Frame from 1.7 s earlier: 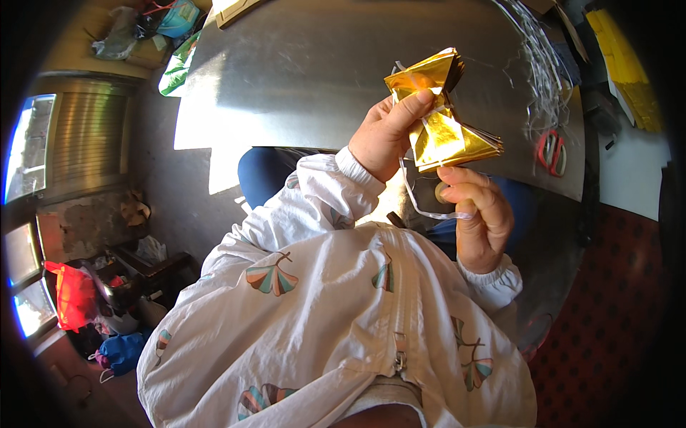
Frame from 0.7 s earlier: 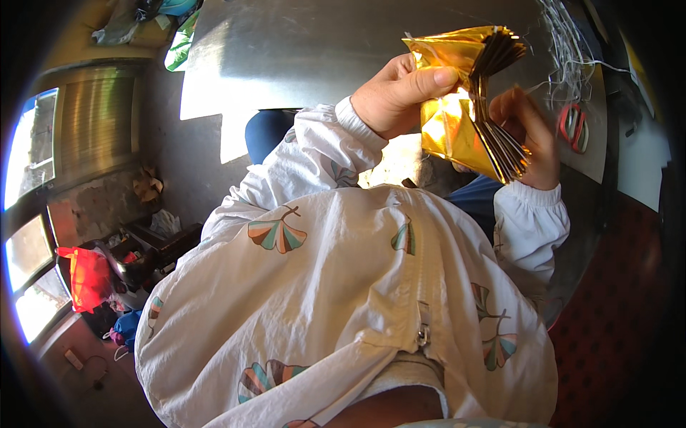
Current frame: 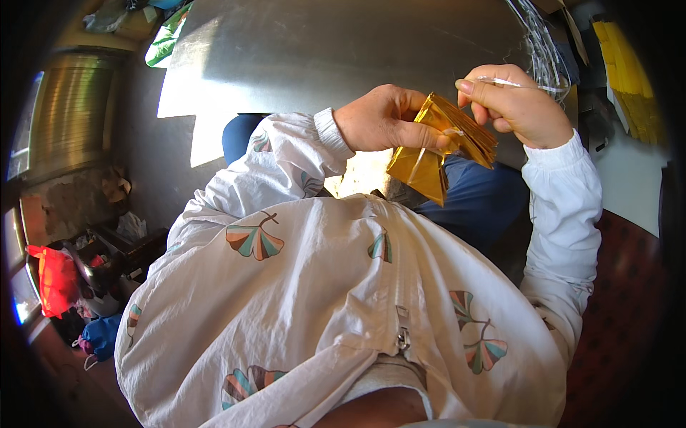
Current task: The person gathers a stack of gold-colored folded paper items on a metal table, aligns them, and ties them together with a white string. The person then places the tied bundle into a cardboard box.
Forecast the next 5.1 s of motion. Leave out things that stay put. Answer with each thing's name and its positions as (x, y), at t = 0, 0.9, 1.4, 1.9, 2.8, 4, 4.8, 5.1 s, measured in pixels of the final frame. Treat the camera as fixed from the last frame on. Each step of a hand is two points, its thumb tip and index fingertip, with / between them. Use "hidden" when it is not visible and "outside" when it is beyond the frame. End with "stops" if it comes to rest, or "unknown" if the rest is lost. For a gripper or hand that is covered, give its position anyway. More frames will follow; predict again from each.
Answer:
stack of folded gold paper: (442, 144) (411, 110) (408, 106) (402, 103) (406, 106) (412, 102) (410, 98) (401, 102)
white string: (472, 96) (426, 75) (424, 76) (411, 64) (417, 64) (415, 81) (409, 81) (404, 86)
left hand: (443, 146)/(447, 132) (423, 99)/(414, 102) (418, 95)/(391, 96) (405, 91)/(387, 64) (405, 90)/(404, 84) (402, 88)/(400, 81) (400, 86)/(397, 81) (397, 78)/(395, 73)
right hand: (460, 83)/(467, 105) (420, 47)/(420, 66) (425, 53)/(417, 66) (408, 51)/(405, 64) (414, 50)/(401, 56) (427, 74)/(421, 77) (417, 85)/(416, 81) (407, 91)/(407, 85)

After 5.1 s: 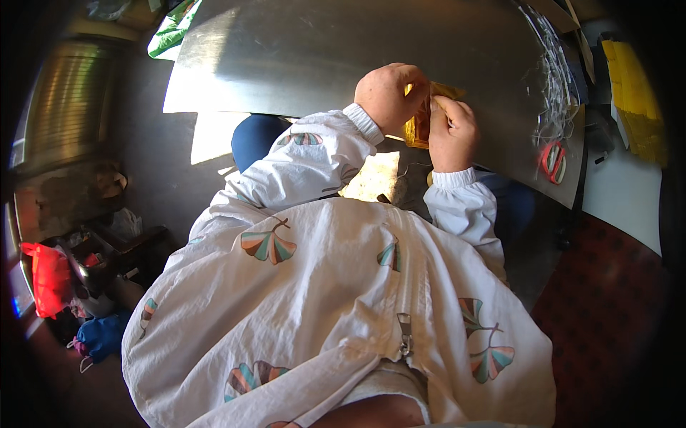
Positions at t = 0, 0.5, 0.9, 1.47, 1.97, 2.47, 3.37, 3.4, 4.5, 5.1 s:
left hand: (425, 91)/(423, 85) (427, 84)/(428, 81) (419, 106)/(428, 96) (428, 96)/(432, 88) (435, 89)/(422, 84) (426, 87)/(419, 81) (425, 97)/(431, 88) (425, 97)/(431, 88) (427, 97)/(431, 90) (427, 91)/(430, 84)

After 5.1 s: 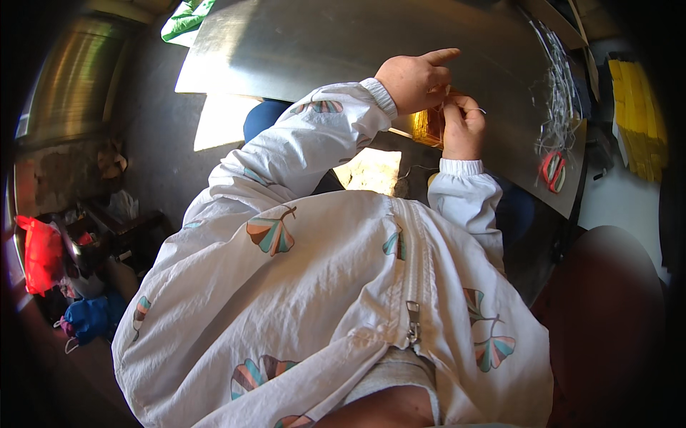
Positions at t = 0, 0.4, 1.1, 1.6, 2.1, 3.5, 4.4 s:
left hand: (437, 93)/(441, 87) (432, 82)/(440, 82) (441, 80)/(438, 81) (435, 80)/(434, 79) (432, 83)/(432, 83) (432, 95)/(435, 92) (437, 102)/(440, 101)

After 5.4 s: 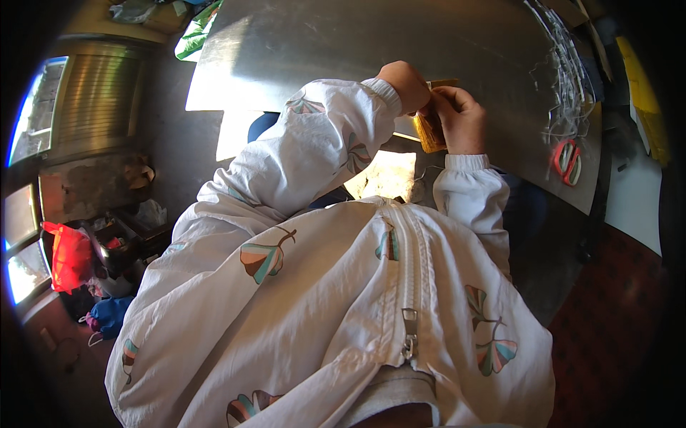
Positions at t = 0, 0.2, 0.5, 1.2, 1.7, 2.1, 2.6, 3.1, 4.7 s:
left hand: (426, 103)/(418, 104) (424, 100)/(420, 110) (428, 93)/(424, 99) (425, 92)/(408, 98) (420, 87)/(415, 98) (419, 90)/(421, 97) (422, 99)/(419, 98) stops

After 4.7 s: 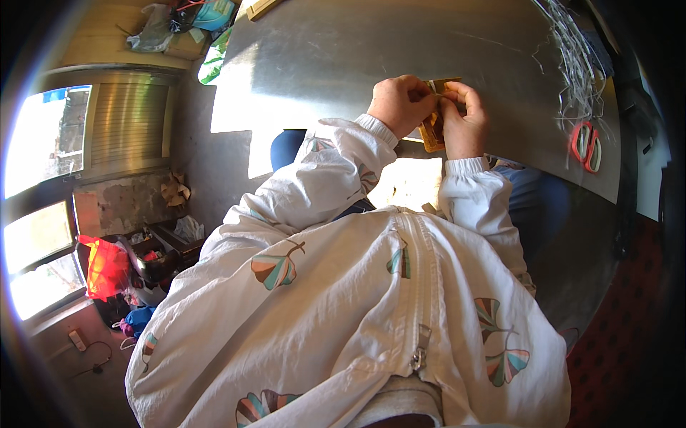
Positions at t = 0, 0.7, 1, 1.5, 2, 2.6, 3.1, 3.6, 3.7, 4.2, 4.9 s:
right hand: (444, 99)/(447, 84) (445, 106)/(446, 90) stops

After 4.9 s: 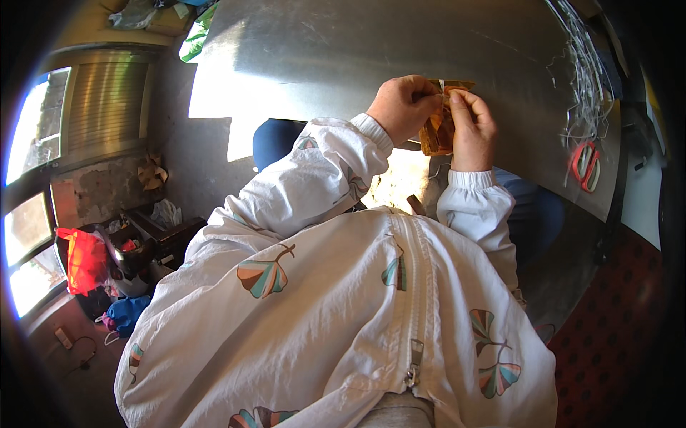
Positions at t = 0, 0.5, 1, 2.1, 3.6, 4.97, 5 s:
left hand: (438, 102)/(432, 99) (439, 99)/(434, 99) (435, 96)/(432, 101) (441, 106)/(437, 103) (424, 89)/(422, 96) (409, 70)/(411, 84) (404, 65)/(407, 80)

